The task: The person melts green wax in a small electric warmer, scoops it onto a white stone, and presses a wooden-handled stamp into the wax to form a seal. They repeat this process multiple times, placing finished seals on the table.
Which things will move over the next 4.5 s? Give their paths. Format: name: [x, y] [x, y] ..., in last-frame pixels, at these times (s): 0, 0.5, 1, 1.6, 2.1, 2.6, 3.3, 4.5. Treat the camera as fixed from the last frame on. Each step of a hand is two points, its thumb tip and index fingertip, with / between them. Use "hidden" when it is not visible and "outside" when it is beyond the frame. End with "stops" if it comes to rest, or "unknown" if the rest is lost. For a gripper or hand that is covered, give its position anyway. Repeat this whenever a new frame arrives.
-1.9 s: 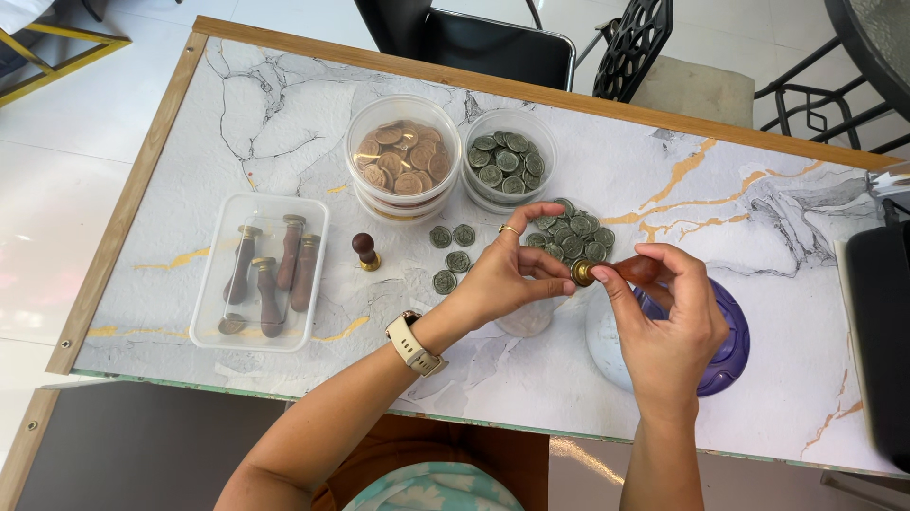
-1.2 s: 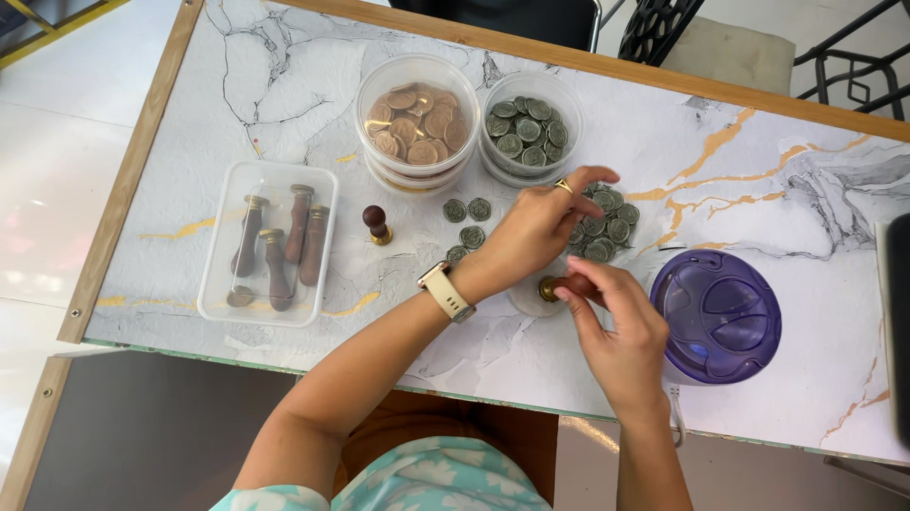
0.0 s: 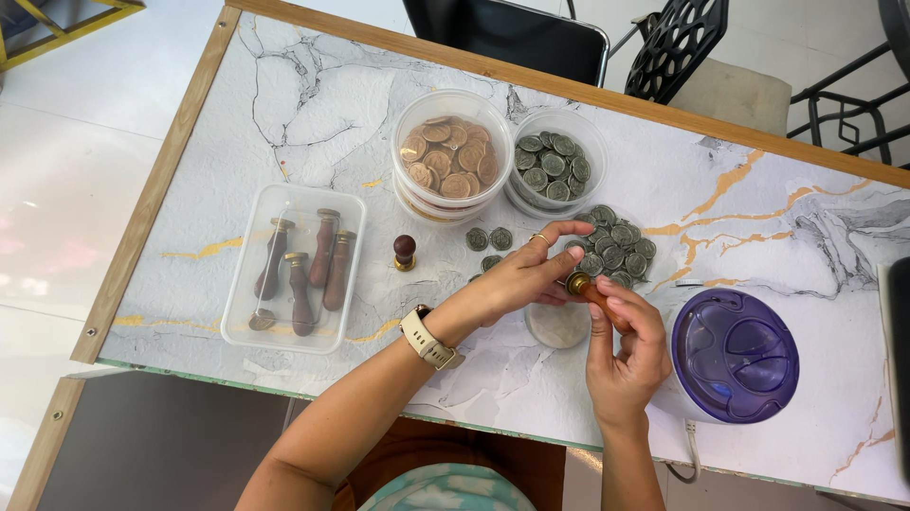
left hand: [579, 251]/[592, 233] [582, 251]/[597, 239] [579, 251]/[591, 232] [578, 248]/[590, 232] [578, 248]/[589, 228] [581, 253]/[593, 230] [576, 271]/[589, 225] [564, 276]/[586, 224]
right hand: [598, 309]/[613, 303] [601, 303]/[625, 288] [605, 304]/[613, 290] [609, 309]/[627, 288] [603, 302]/[615, 294] [598, 299]/[615, 294] [607, 303]/[609, 298] [600, 306]/[607, 302]

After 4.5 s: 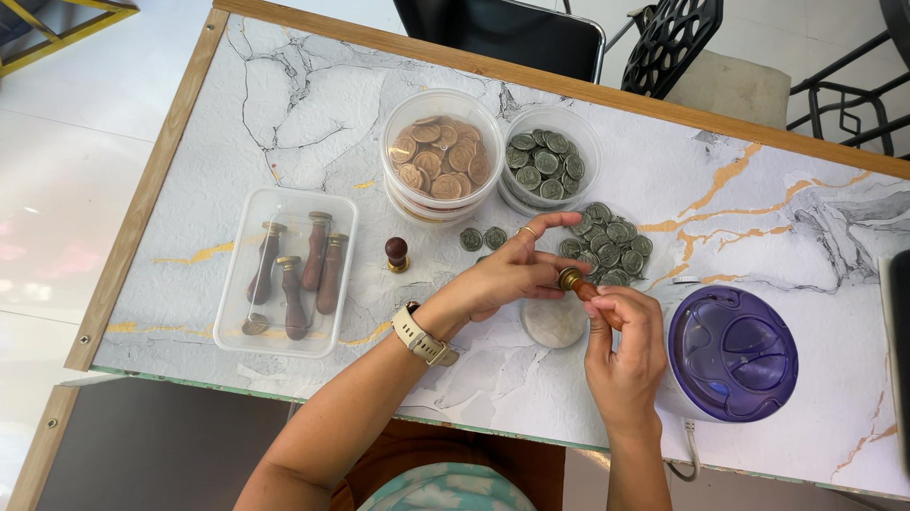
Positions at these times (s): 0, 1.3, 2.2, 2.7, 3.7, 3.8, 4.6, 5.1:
wooden-handled brass wax stamp: [587, 291] [600, 294] [599, 291] [599, 290] [606, 289] [606, 288] [623, 318] [617, 318]
green wax seal: [566, 277] [571, 270] [572, 271] [573, 270] [572, 269] [571, 269] [538, 259] [525, 263]
left hand: [558, 275]/[580, 222] [569, 275]/[582, 223] [569, 272]/[578, 219] [567, 269]/[577, 218] [562, 274]/[581, 213] [561, 273]/[580, 215] [530, 261]/[553, 202] [510, 257]/[550, 211]
right hand: [595, 305]/[601, 301] [599, 299]/[616, 291] [605, 299]/[617, 301] [608, 299]/[619, 302] [605, 292]/[625, 284] [607, 292]/[626, 284] [623, 318]/[633, 307] [616, 318]/[623, 306]

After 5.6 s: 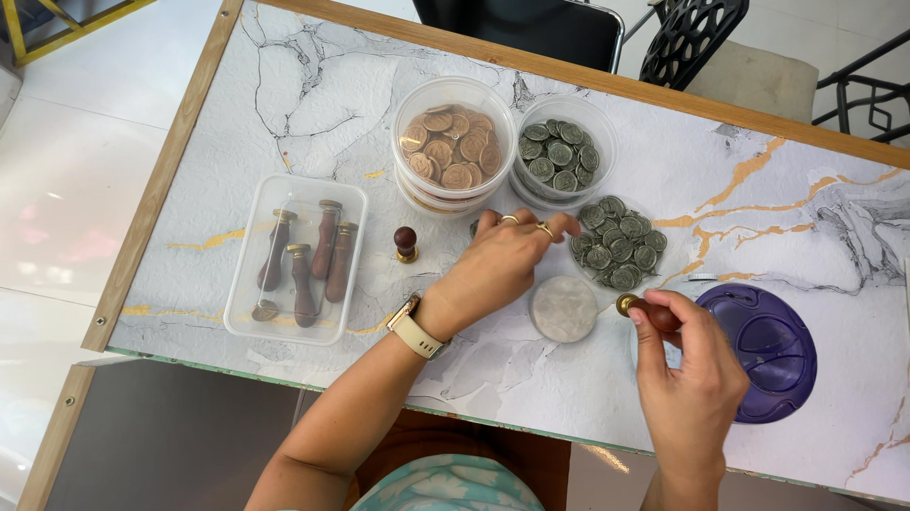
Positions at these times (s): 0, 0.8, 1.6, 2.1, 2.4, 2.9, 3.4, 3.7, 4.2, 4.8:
wooden-handled brass wax stamp: [647, 312] [621, 300] [605, 248] [581, 235] [588, 242] stops
purple wax warmer lid: [758, 352] [758, 352] [758, 352] [758, 352] [758, 352] [732, 341] [845, 313] [775, 303] stops
pile of green wax seals on a clear lid: [619, 241] [619, 241] [651, 219] [654, 229] [654, 229] [654, 229] [654, 229] [661, 224] [651, 193] [662, 204]
left hand: [505, 264]/[572, 235] [515, 267]/[585, 236] [497, 260]/[546, 233] [485, 257]/[528, 226] [506, 269]/[550, 257] [644, 370]/[699, 284] [666, 294]/[692, 248] [642, 275]/[649, 277] [637, 247]/[641, 258] [705, 433]/[754, 294]
right hand: [639, 310]/[650, 300] [622, 303]/[624, 290] [606, 252]/[611, 234] [572, 249]/[589, 208] [659, 288]/[694, 247] [665, 381]/[701, 296] [794, 319]/[839, 250] [744, 309]/[740, 254] [771, 307]/[747, 245] [756, 369]/[765, 356]

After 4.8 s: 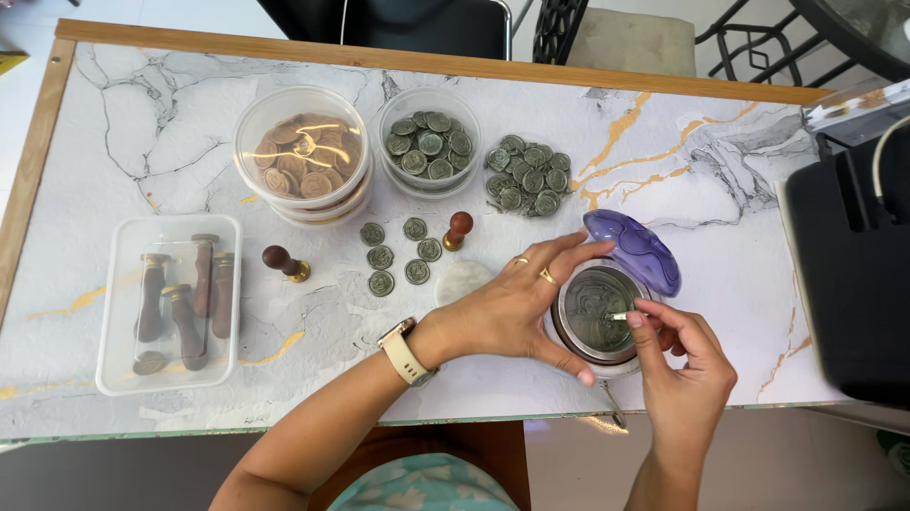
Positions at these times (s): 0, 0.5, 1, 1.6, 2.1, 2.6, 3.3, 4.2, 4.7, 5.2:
metal spoon: [623, 315] [620, 322] [621, 316] [626, 301] [618, 318] [637, 306] [598, 312] [624, 307] [614, 313] [611, 294]
left hand: [586, 386]/[608, 245] [584, 392]/[605, 260] [583, 393]/[606, 264] [585, 392]/[607, 263] [584, 392]/[608, 264] [585, 391]/[607, 262] [585, 392]/[608, 263] [562, 385]/[598, 257] stops
right hand: [635, 315]/[641, 301] [625, 326]/[622, 312] [636, 320]/[628, 315] [653, 304]/[640, 298] [632, 303]/[619, 320] [661, 321]/[651, 318] [610, 335]/[599, 322] [659, 296]/[639, 302] [633, 305]/[623, 317] [635, 306]/[626, 299]

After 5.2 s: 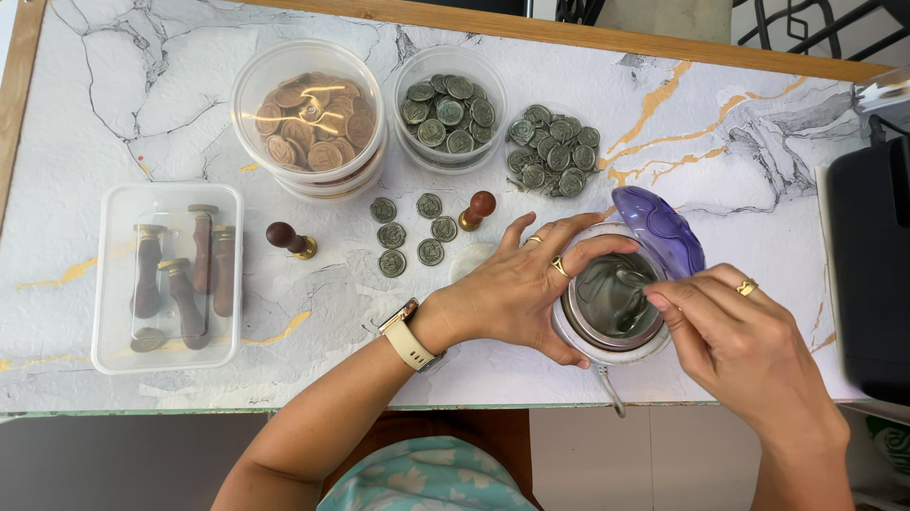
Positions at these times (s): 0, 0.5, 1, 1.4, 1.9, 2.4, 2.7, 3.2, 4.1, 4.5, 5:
round white stone: [472, 264] [472, 264] [472, 264] [472, 264] [488, 276] [504, 287] [527, 288] [601, 269] [618, 257] [643, 300] [639, 304]
metal spoon: [637, 284] [634, 300] [605, 318] [610, 304] [623, 308] [672, 300] [708, 289] [688, 296] [684, 301] [718, 307] [713, 306]
left hand: [577, 375]/[628, 245] [578, 374]/[627, 246] [574, 373]/[627, 241] [578, 377]/[627, 243] [507, 321]/[530, 250] [488, 319]/[511, 247] [521, 326]/[538, 237] [574, 304]/[619, 216] [561, 258]/[649, 208] [601, 333]/[676, 241] [606, 342]/[670, 242]
right hand: [664, 299]/[654, 291] [664, 278]/[648, 290] [628, 350]/[611, 327] [655, 333]/[634, 319] [647, 320]/[647, 316] [727, 276]/[700, 291] [781, 291]/[747, 299] [744, 305]/[714, 307] [739, 310]/[711, 312] [796, 326]/[757, 331] [788, 331]/[752, 331]

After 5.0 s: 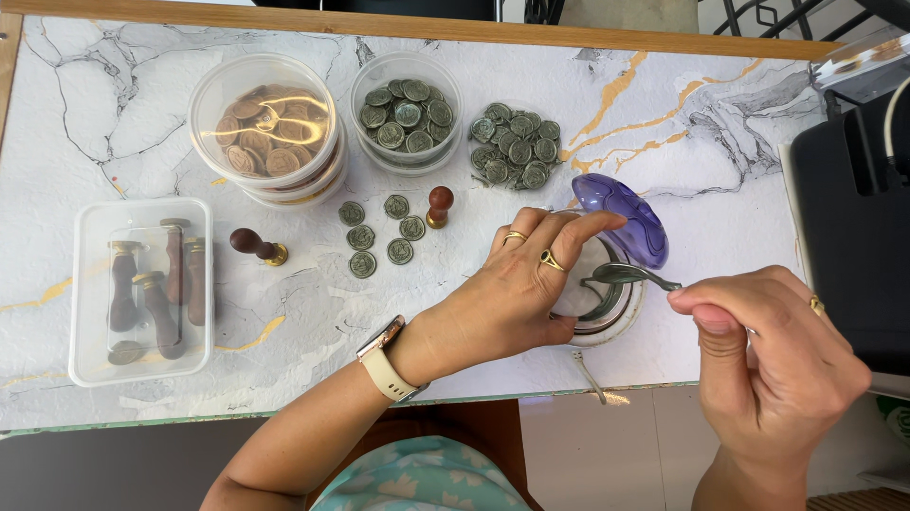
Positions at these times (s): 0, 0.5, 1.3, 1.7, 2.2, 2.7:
round white stone: [582, 281] [581, 282] [572, 285] [575, 288] [574, 288] [560, 283]
metal spoon: [648, 277] [656, 278] [635, 299] [649, 285] [629, 277] [607, 297]
left hand: [568, 325]/[614, 222] [567, 331]/[613, 223] [560, 334]/[605, 222] [561, 337]/[607, 227] [564, 344]/[605, 224] [556, 340]/[591, 219]
right hand: [714, 294]/[688, 299] [718, 289]/[693, 298] [695, 310]/[673, 316] [709, 290]/[684, 301] [686, 284]/[662, 292] [671, 312]/[653, 314]

